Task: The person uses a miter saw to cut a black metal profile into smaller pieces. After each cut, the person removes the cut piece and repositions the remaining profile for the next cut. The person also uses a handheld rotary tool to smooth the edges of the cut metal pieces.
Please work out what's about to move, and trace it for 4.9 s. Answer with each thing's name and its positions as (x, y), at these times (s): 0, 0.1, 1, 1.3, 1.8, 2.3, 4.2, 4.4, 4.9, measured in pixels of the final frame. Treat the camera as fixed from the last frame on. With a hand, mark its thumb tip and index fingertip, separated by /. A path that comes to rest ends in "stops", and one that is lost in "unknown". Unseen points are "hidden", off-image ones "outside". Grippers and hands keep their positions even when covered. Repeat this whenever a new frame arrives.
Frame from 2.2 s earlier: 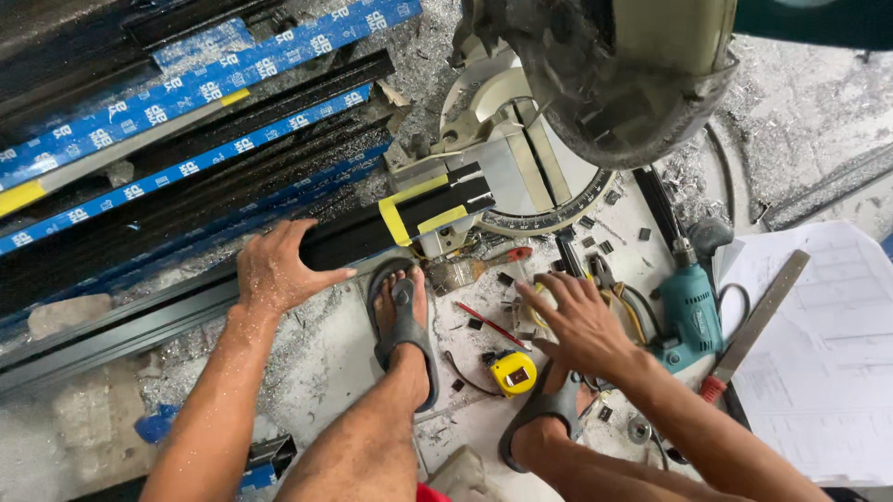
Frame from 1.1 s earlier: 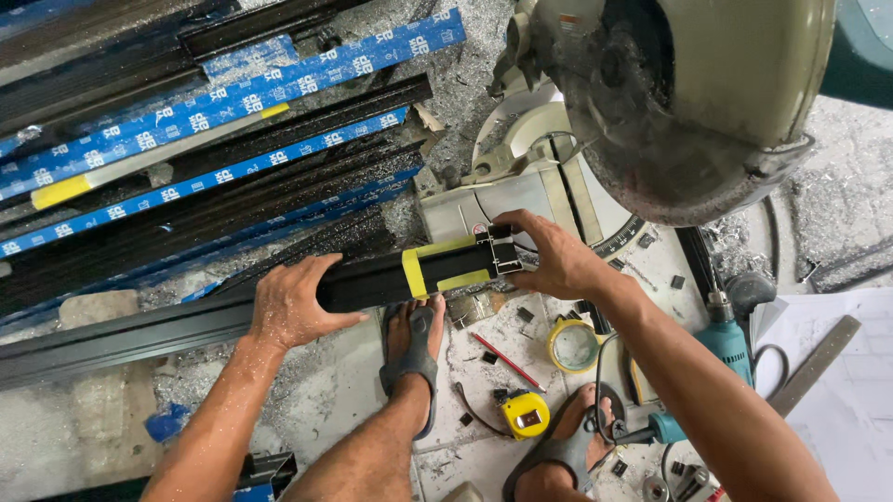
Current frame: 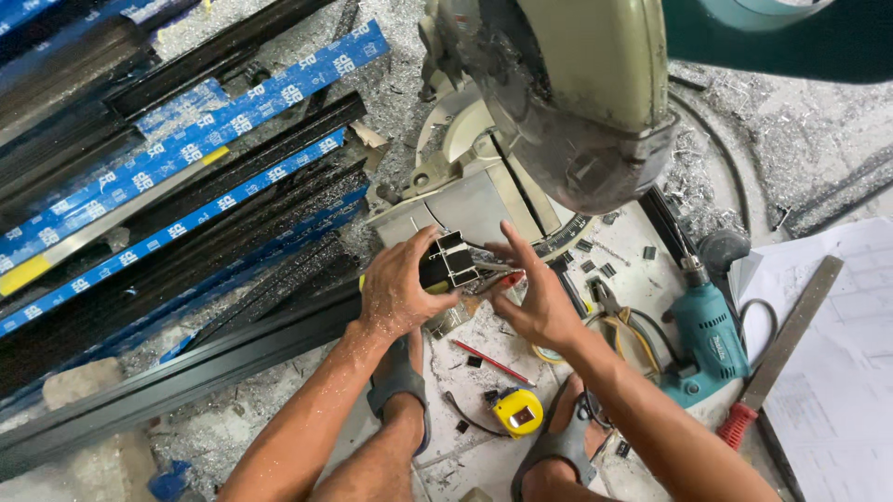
long black metal profile with yellow tape: (237, 354) (242, 353) (240, 358) (204, 366) (197, 368) (200, 372) (240, 313) (241, 312) (243, 306)
short metal profile offcut: (465, 261) (462, 261) (460, 261) (456, 261) (457, 265) (459, 266) (507, 360) stops
Makita miter saw: (572, 105) (572, 105) (572, 105) (572, 105) (572, 105) (572, 105) (556, 55) (561, 61) (569, 109)
left hand: (467, 287)/(433, 223) (468, 288)/(434, 223) (460, 285)/(438, 228) (464, 292)/(435, 233) (465, 292)/(436, 237) (465, 293)/(436, 236) (402, 266)/(366, 208) (403, 264)/(365, 202) (407, 259)/(359, 213)
right hand: (494, 297)/(506, 219) (494, 316)/(510, 244) (498, 322)/(513, 254) (489, 313)/(500, 244) (478, 289)/(446, 221) (474, 293)/(441, 231) outside outside (732, 147)/outside

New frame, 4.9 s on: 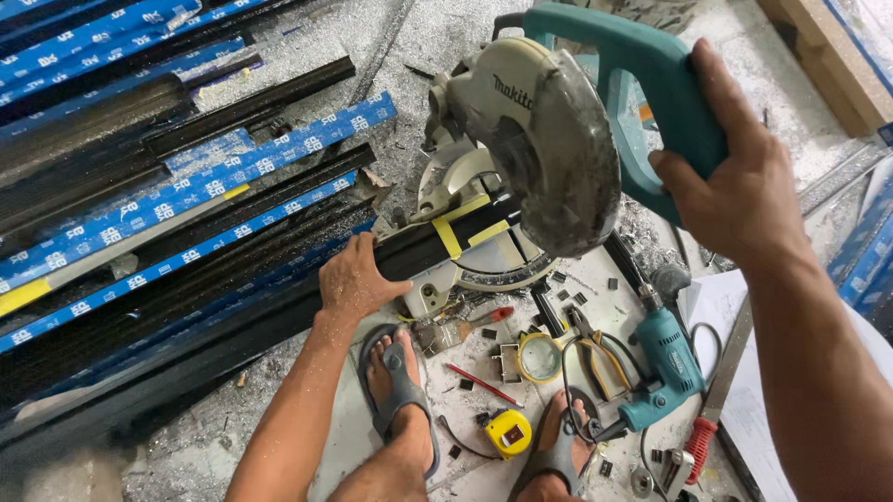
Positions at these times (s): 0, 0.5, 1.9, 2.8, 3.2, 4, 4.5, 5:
Makita miter saw: (555, 146) (552, 159) stops
right hand: (665, 160)/(705, 43) (655, 195)/(700, 101) (652, 203)/(700, 122) (651, 204)/(700, 125) stops

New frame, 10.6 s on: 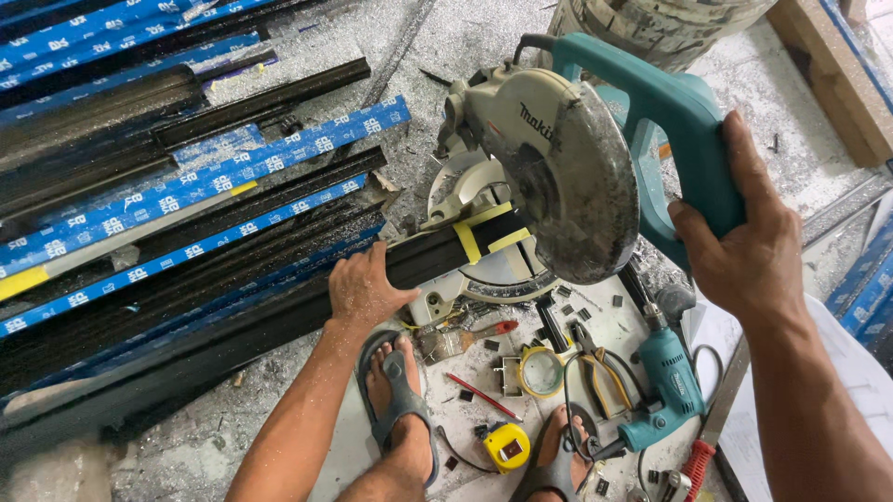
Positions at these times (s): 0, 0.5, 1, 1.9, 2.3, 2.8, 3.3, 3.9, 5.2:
right hand: (682, 209)/(733, 114) (682, 215)/(734, 123) (681, 216)/(733, 125) (680, 216)/(734, 126) (678, 222)/(732, 135) (676, 228)/(731, 145) (672, 234)/(729, 154) (670, 234)/(726, 159) (669, 238)/(726, 163)

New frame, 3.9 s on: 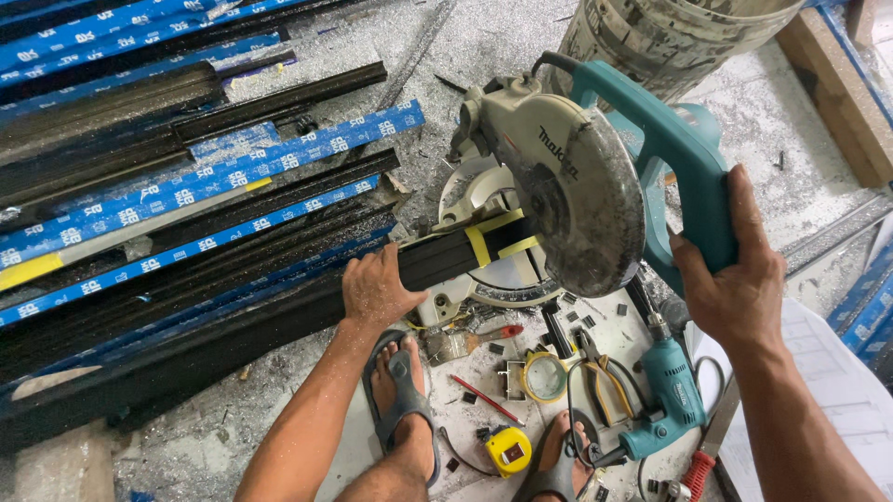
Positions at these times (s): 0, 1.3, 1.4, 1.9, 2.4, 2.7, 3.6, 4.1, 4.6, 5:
long black metal profile with yellow tape: (265, 329) (265, 330) (265, 330) (265, 330) (266, 330) (267, 328) (246, 350) (263, 350) stops
short metal profile offcut: (513, 381) (513, 381) (513, 381) (513, 381) (513, 381) (513, 381) (513, 381) (517, 377) (520, 272) (492, 268)
Makita miter saw: (582, 188) (581, 190) (581, 189) (582, 190) (583, 187) (583, 163) (586, 156) stops
left hand: (427, 292)/(393, 252) (427, 293)/(393, 250) (427, 293)/(393, 250) (427, 293)/(393, 250) (428, 293)/(393, 250) (424, 295)/(387, 245) (402, 329)/(376, 273) (451, 312)/(423, 271) (460, 318)/(441, 266) (469, 310)/(448, 257)
right hand: (682, 242)/(739, 171) (681, 246)/(739, 175) (681, 245)/(739, 175) (679, 244)/(740, 176) (684, 243)/(741, 166) (696, 183)/(764, 78) unknown

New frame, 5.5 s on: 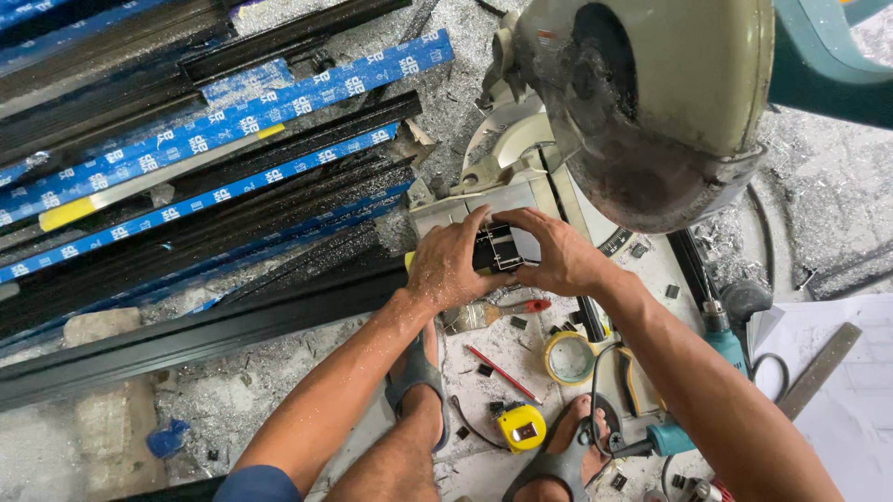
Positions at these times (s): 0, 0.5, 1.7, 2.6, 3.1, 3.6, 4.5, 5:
long black metal profile with yellow tape: (258, 319) (266, 322) (302, 311) (257, 327) (230, 330) stops
teal electric drill: (726, 354) (726, 354) (717, 380) (725, 370) (748, 379) (828, 410) (524, 219) (514, 217)
left hand: (512, 277)/(487, 204) (508, 276)/(489, 203) (507, 273)/(497, 217) (506, 275)/(494, 221) (506, 281)/(491, 224) stops
right hand: (523, 271)/(494, 215) (536, 284)/(542, 204) (734, 405)/(741, 417) (743, 398)/(714, 403) unknown

